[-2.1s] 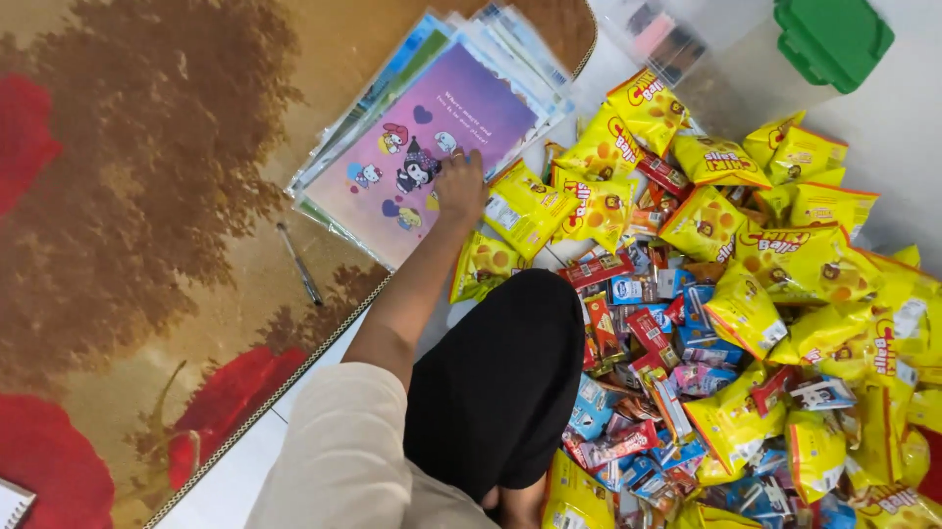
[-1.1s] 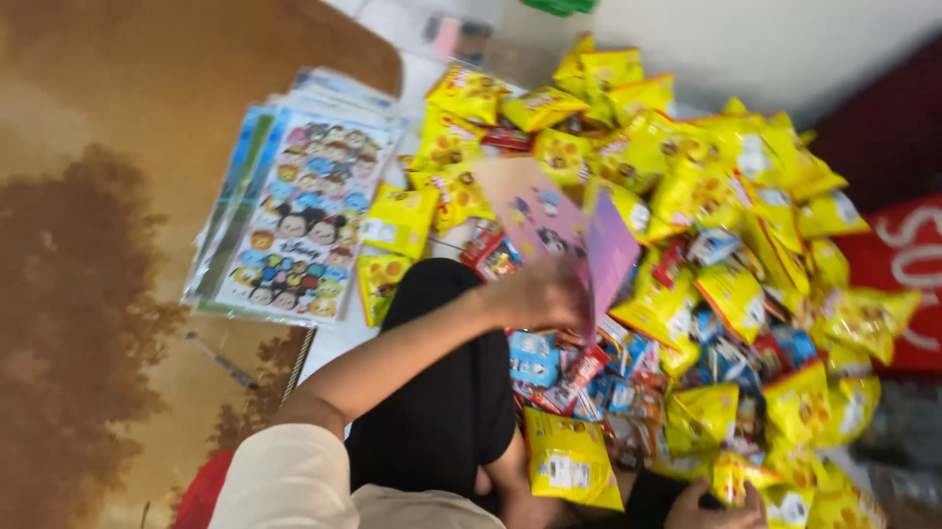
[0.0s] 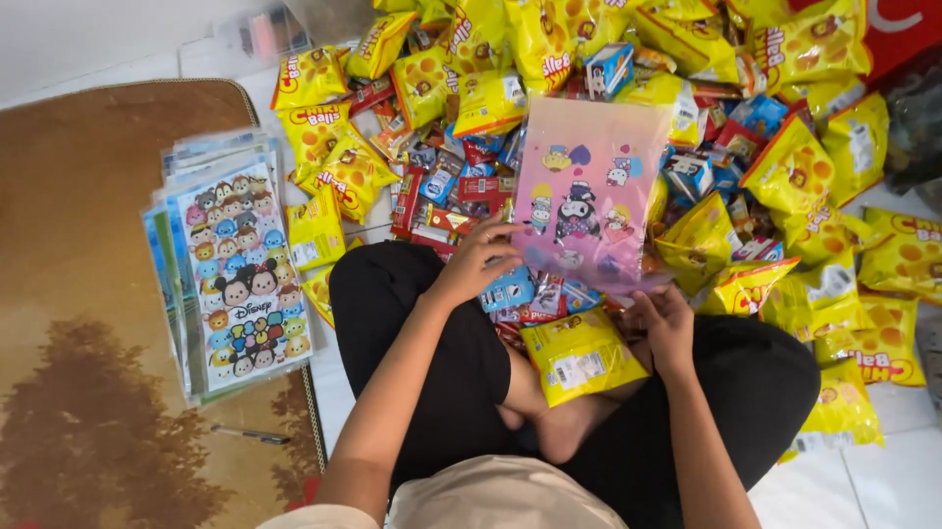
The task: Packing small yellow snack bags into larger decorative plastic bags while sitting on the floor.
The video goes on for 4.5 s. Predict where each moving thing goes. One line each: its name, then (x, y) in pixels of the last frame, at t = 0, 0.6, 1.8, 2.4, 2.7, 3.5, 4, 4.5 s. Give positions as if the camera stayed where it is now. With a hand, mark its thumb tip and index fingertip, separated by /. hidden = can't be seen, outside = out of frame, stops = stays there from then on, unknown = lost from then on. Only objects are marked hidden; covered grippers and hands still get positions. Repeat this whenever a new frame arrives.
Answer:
pink and purple cartoon plastic bag: (586, 203) (590, 203) (585, 211) (581, 210) (551, 208) (559, 216) (541, 216) (528, 209)
small blue milk carton: hidden hidden hidden hidden (660, 262) (548, 268) (556, 286) (539, 275)
left hand: (525, 261)/(523, 257) (531, 267)/(523, 224) (534, 294)/(547, 298) (510, 281)/(539, 250) (487, 280)/(512, 242) (510, 293)/(539, 257) (513, 297)/(529, 251) (474, 271)/(505, 245)
right hand: (641, 294)/(651, 296) (600, 298)/(612, 297) (581, 310)/(583, 296) (605, 285)/(623, 236) (638, 278)/(670, 267) (544, 287)/(554, 245) (577, 298)/(572, 274) (563, 287)/(546, 257)

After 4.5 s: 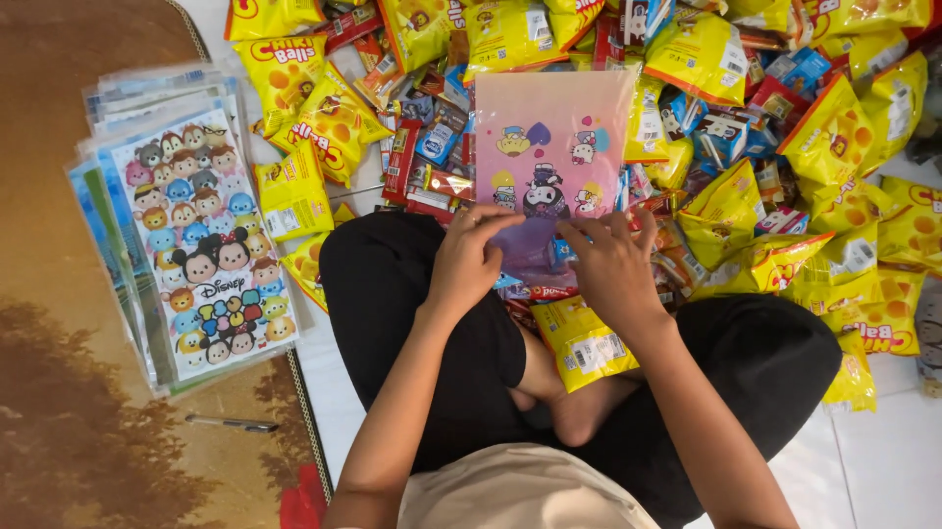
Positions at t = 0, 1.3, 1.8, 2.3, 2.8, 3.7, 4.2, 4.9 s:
pink and purple cartoon plastic bag: (549, 176) (557, 187) stops
small blue milk carton: (562, 253) (569, 306) stops
orange and white snack packet: hidden (658, 274) (526, 280) (540, 269) stops
small purplish snack packet: hidden hidden hidden hidden hidden hidden (623, 256) (588, 328)
left hand: (488, 247)/(524, 218) (500, 255)/(535, 222) (501, 254)/(537, 223) stops
right hand: (582, 263)/(566, 231) (632, 291)/(677, 261) (547, 285)/(552, 284) (602, 275)/(601, 274) (612, 256)/(615, 247) (644, 224)/(669, 212) (634, 223)/(641, 229) (636, 342)/(634, 341)

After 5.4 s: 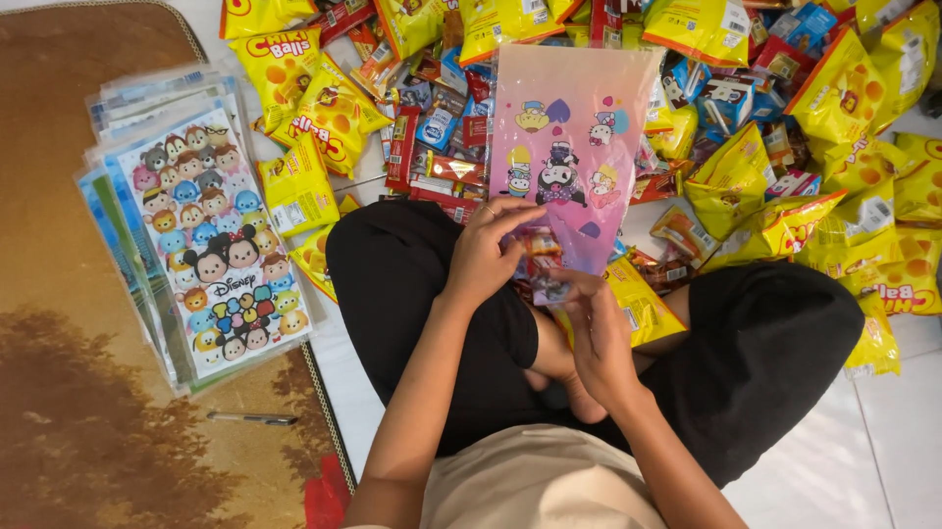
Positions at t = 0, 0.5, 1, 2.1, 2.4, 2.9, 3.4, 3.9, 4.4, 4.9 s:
pink and purple cartoon plastic bag: (567, 165) (566, 163) (569, 169) (571, 166) (570, 161) (574, 162) (579, 161) (582, 156) (586, 167) (583, 199)
red-orange wafer packet: (658, 184) (658, 184) (654, 186) (548, 242) (546, 263) (539, 269) (536, 266) (547, 264) hidden hidden
left hand: (512, 242)/(547, 210) (512, 239)/(544, 212) (514, 238)/(549, 209) (515, 239)/(549, 213) (516, 240)/(549, 218) (514, 240)/(548, 212) (515, 240)/(553, 215) (512, 241)/(549, 214) (517, 261)/(561, 230) (500, 271)/(543, 231)
right hand: (571, 299)/(567, 300) (559, 275)/(551, 271) (650, 189)/(660, 199) (549, 268)/(535, 263) (556, 299)/(567, 246) (556, 283)/(560, 289) (533, 302)/(547, 280) (571, 248)/(581, 223) (630, 296)/(588, 246) (629, 278)/(581, 268)

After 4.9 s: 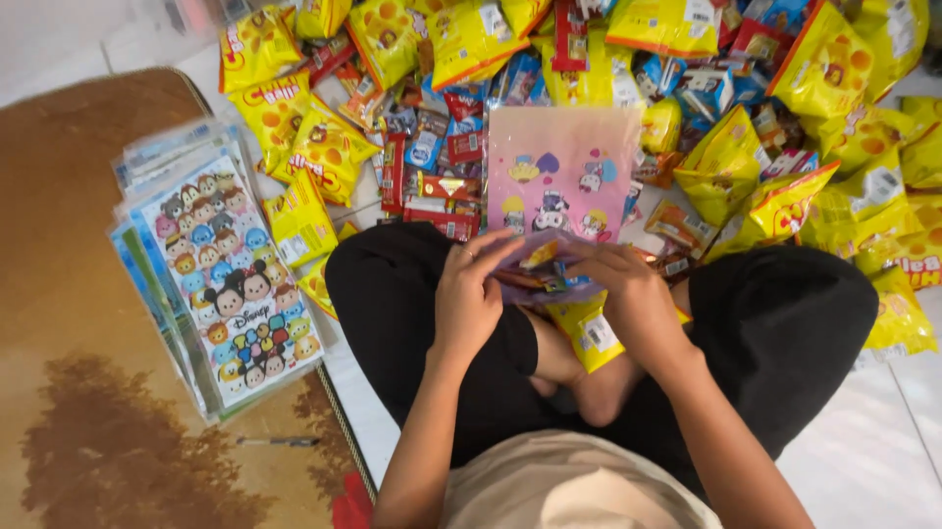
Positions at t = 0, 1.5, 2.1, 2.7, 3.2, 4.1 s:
pink and purple cartoon plastic bag: (559, 206) (628, 299) (571, 188) (553, 103) (557, 126) (598, 127)
left hand: (487, 283)/(523, 241) (447, 294)/(538, 287) (505, 243)/(459, 160) (544, 214)/(519, 176) (555, 244)/(524, 192) (579, 245)/(569, 183)
right hand: (614, 279)/(565, 273) (861, 279)/(851, 194) (785, 73)/outside (559, 228)/(573, 203) (567, 244)/(584, 213) (645, 267)/(582, 225)

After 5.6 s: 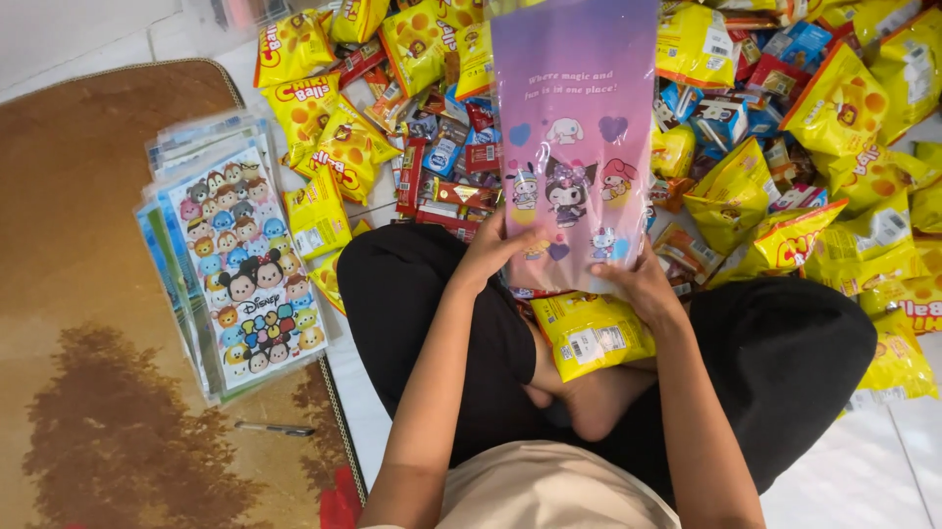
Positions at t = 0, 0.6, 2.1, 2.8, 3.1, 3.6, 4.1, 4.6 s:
pink and purple cartoon plastic bag: (571, 147) (567, 151) (538, 133) (603, 114) (599, 123) (608, 201) (623, 216) (633, 229)
left hand: (551, 235)/(541, 208) (538, 216)/(527, 188) (521, 193)/(520, 184) (521, 207)/(521, 190) (512, 197)/(509, 190) (540, 193)/(533, 179) (553, 135)/(547, 108) (617, 190)/(624, 103)
right hand: (581, 272)/(606, 233) (584, 265)/(594, 231) (576, 258)/(590, 225) (600, 254)/(619, 213) (641, 214)/(636, 218) (674, 192)/(686, 191) (723, 151)/(747, 136) (695, 194)/(737, 169)

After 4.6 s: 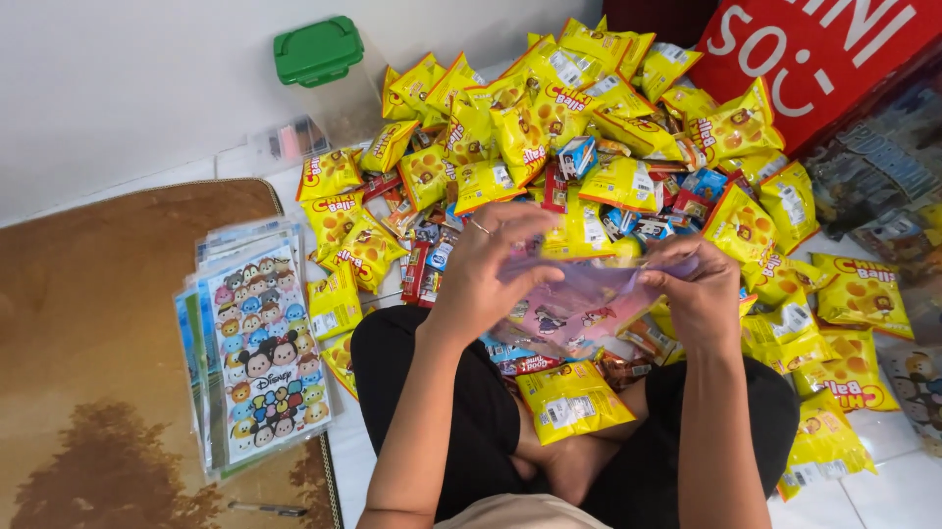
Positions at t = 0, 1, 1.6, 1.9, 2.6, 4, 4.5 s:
pink and purple cartoon plastic bag: (581, 298) (617, 287) (614, 295) (591, 327) (595, 336) (578, 284) (578, 272)
yellow Chiki Balls snack bag: (762, 276) (695, 322) (636, 334) (663, 299) (713, 247) (574, 298) hidden
left hand: (562, 269)/(558, 221) (542, 281)/(554, 273) (544, 290)/(552, 284) (549, 303)/(552, 287) (554, 284)/(558, 242) (544, 213)/(532, 170) (532, 280)/(524, 276)
right hand: (627, 279)/(653, 263) (714, 336)/(736, 299) (634, 355)/(647, 311) (664, 311)/(682, 292) (775, 303)/(837, 246) (640, 304)/(657, 290) (585, 328)/(599, 306)

